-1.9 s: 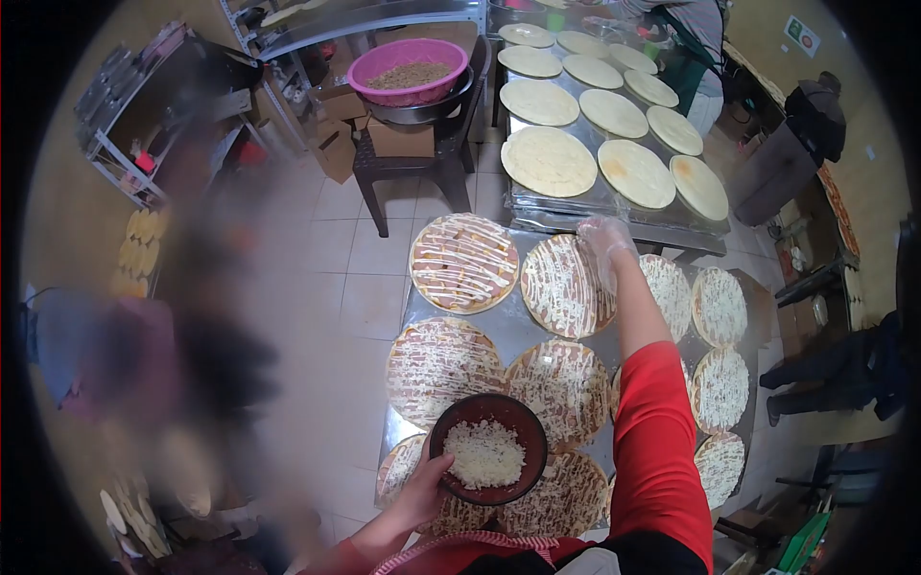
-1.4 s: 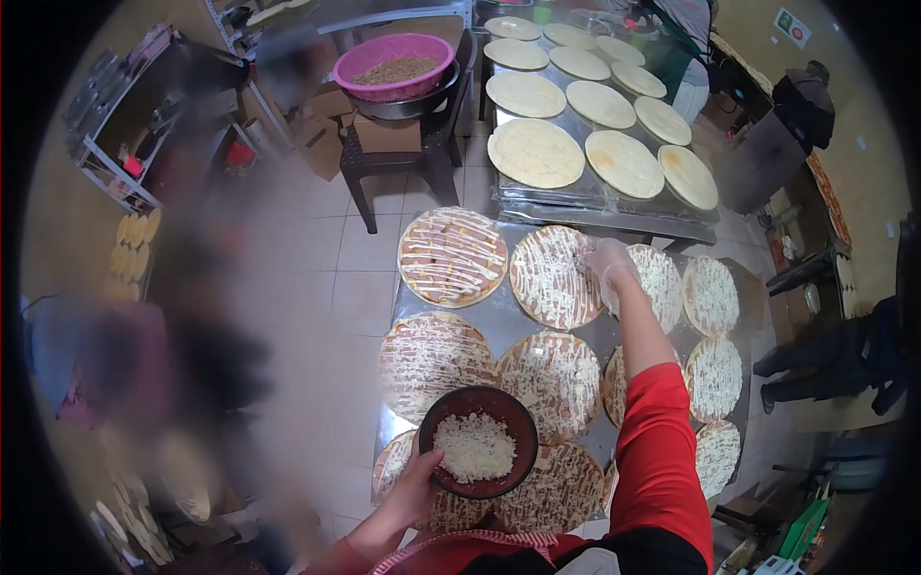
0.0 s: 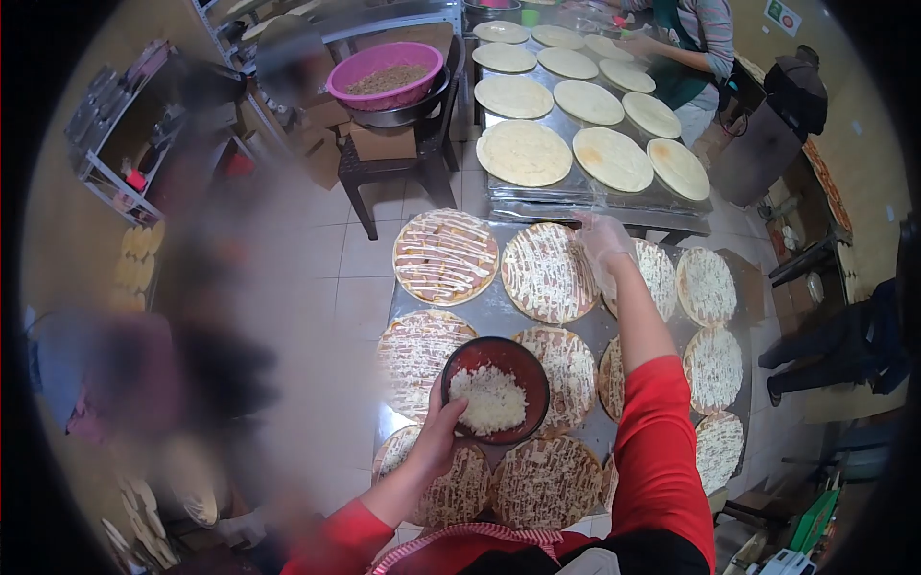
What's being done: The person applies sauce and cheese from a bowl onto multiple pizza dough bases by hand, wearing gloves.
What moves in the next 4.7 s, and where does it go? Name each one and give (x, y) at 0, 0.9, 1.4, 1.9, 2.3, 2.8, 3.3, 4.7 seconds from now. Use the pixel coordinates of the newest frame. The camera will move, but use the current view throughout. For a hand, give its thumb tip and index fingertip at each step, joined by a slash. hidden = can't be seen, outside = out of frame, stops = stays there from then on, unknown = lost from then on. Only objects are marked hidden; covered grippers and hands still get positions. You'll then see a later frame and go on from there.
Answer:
red and black bowl of grated cheese: (495, 390) (516, 352) (500, 423) (489, 434) (492, 441) (488, 441) hidden (559, 558)
left hand: (462, 401)/(452, 371) (491, 361)/(486, 342) (462, 431)/(464, 411) (444, 449)/(458, 435) stops
right hand: (577, 232)/(575, 220) (524, 335)/(521, 333) (585, 239)/(581, 238) (595, 265)/(593, 266) (597, 285)/(602, 286) (602, 261)/(606, 260) (594, 236)/(599, 236) outside/(538, 551)

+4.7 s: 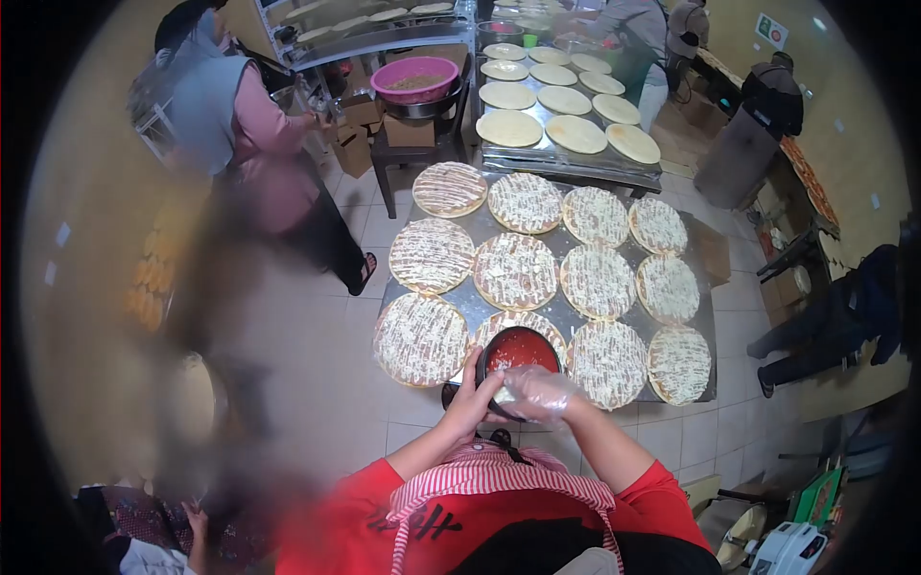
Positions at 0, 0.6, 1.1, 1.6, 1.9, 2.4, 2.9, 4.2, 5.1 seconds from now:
red and black bowl of grated cheese: (518, 369) (452, 323) (405, 255) (374, 265) (375, 271) (369, 269) (371, 273) (368, 266) (395, 321)
left hand: (498, 372)/(476, 350) (427, 323)/(423, 312) (381, 253)/(381, 253) (348, 269)/(353, 268) (348, 278)/(353, 275) (342, 273)/(353, 273) (346, 279)/(348, 276) (339, 270)/(357, 273) (362, 318)/(372, 298)
right hand: (504, 405)/(501, 376) (446, 321)/(442, 312) (442, 177)/(443, 178) (431, 174)/(435, 174) (439, 165)/(439, 163) (438, 159)/(441, 160) (459, 155)/(461, 155) (464, 180)/(465, 177) (386, 332)/(398, 322)

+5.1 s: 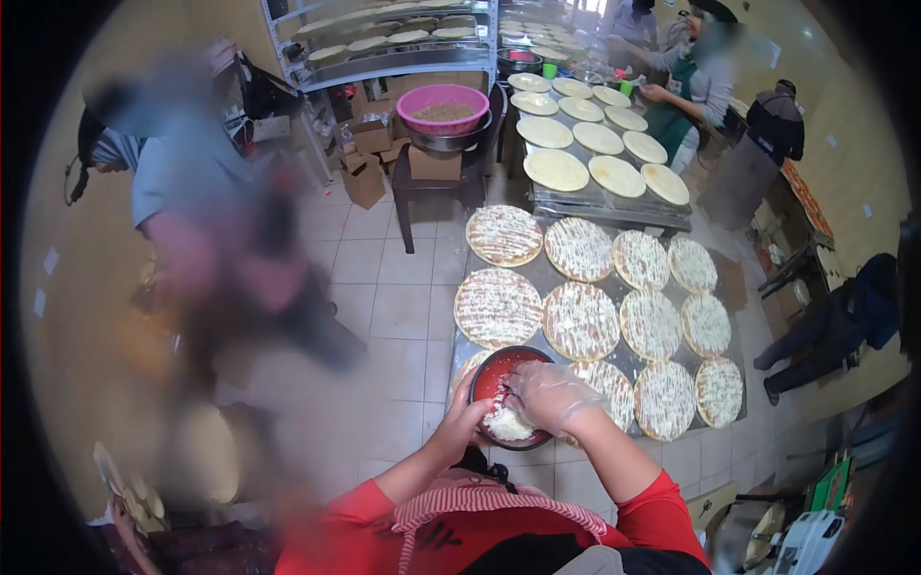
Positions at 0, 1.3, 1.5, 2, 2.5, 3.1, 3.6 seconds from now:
red and black bowl of grated cheese: (515, 397) (341, 333) (331, 312) (362, 210) (420, 165) (456, 139) (464, 143)
left hand: (486, 400)/(477, 371) (317, 332)/(324, 321) (308, 307)/(321, 305) (339, 198)/(356, 213) (400, 147)/(410, 165) (445, 119)/(450, 138) (455, 122)/(459, 141)
right hand: (508, 409)/(512, 396) (327, 326)/(328, 316) (321, 282)/(319, 281) (475, 236)/(474, 237) (527, 248)/(530, 249) (530, 259)/(533, 261) (507, 259)/(512, 267)

